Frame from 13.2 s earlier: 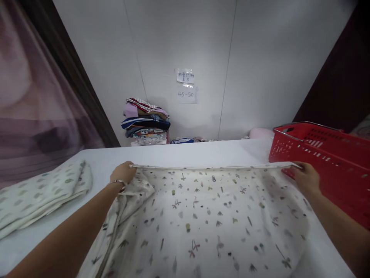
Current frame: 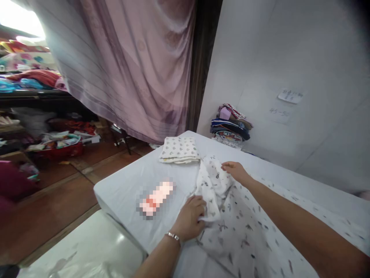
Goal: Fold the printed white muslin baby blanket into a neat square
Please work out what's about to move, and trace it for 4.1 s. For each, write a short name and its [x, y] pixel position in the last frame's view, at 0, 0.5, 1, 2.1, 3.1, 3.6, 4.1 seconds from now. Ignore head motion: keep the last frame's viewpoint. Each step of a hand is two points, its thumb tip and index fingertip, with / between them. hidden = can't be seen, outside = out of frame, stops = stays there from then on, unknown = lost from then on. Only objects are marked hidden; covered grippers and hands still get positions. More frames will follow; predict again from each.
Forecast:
printed white muslin baby blanket: [246, 224] [230, 207] [229, 207] outside [348, 263] [334, 261] outside
left hand: [200, 222]/[205, 219] [201, 226]/[206, 221] [200, 227]/[205, 221] [225, 244]/[234, 244] outside outside [266, 202]/[254, 195]
right hand: [224, 167]/[222, 167] [206, 155]/[208, 156] [204, 152]/[205, 155] [282, 183]/[279, 178] outside outside outside

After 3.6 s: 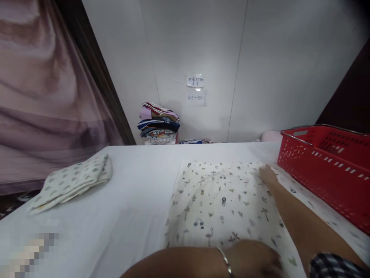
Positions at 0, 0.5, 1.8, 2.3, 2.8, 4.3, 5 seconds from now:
printed white muslin baby blanket: [225, 207] [235, 224] [241, 232] [200, 208] [171, 205] [175, 225] [179, 214]
left hand: outside/[284, 276] [170, 193]/[167, 190] unknown
right hand: [259, 168]/[263, 164] [286, 207]/[291, 195] outside [115, 250]/[107, 249] outside outside/[318, 264] [241, 177]/[240, 180]

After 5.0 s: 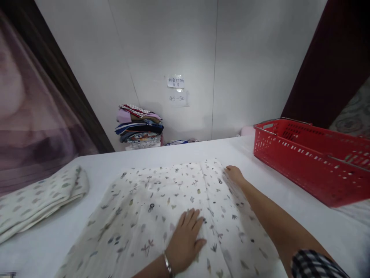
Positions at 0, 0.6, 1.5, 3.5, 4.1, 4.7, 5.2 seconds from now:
printed white muslin baby blanket: [171, 215] [169, 204] [167, 205] [168, 207] [168, 205] [168, 207] [164, 208]
left hand: [203, 240]/[205, 219] [203, 243]/[203, 219] [202, 238]/[204, 217] [200, 241]/[205, 217] [201, 241]/[205, 218] [200, 242]/[204, 219] [205, 240]/[205, 235]
right hand: [226, 170]/[225, 172] [218, 162]/[217, 162] [217, 160]/[217, 160] [213, 159]/[215, 160] [216, 160]/[216, 159] [220, 158]/[219, 157] [207, 159]/[208, 161]

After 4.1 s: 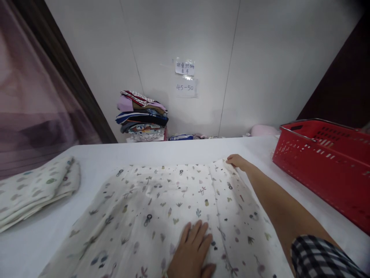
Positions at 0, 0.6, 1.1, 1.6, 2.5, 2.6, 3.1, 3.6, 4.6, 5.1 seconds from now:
printed white muslin baby blanket: [169, 215] [169, 216] [165, 219] [154, 240] [179, 222] [182, 220] [184, 218] [190, 229] [182, 250] [203, 262]
left hand: [208, 269]/[213, 238] [207, 271]/[213, 239] [214, 273]/[214, 264] outside [274, 258]/[266, 256] [275, 257]/[268, 254] [288, 255]/[280, 249] outside outside outside
right hand: [227, 163]/[227, 161] [232, 160]/[230, 159] [217, 162]/[218, 163] [206, 177]/[210, 163] [231, 165]/[230, 154] [234, 168]/[232, 157] [235, 169]/[231, 159] [247, 187]/[247, 173] outside/[317, 258] unknown

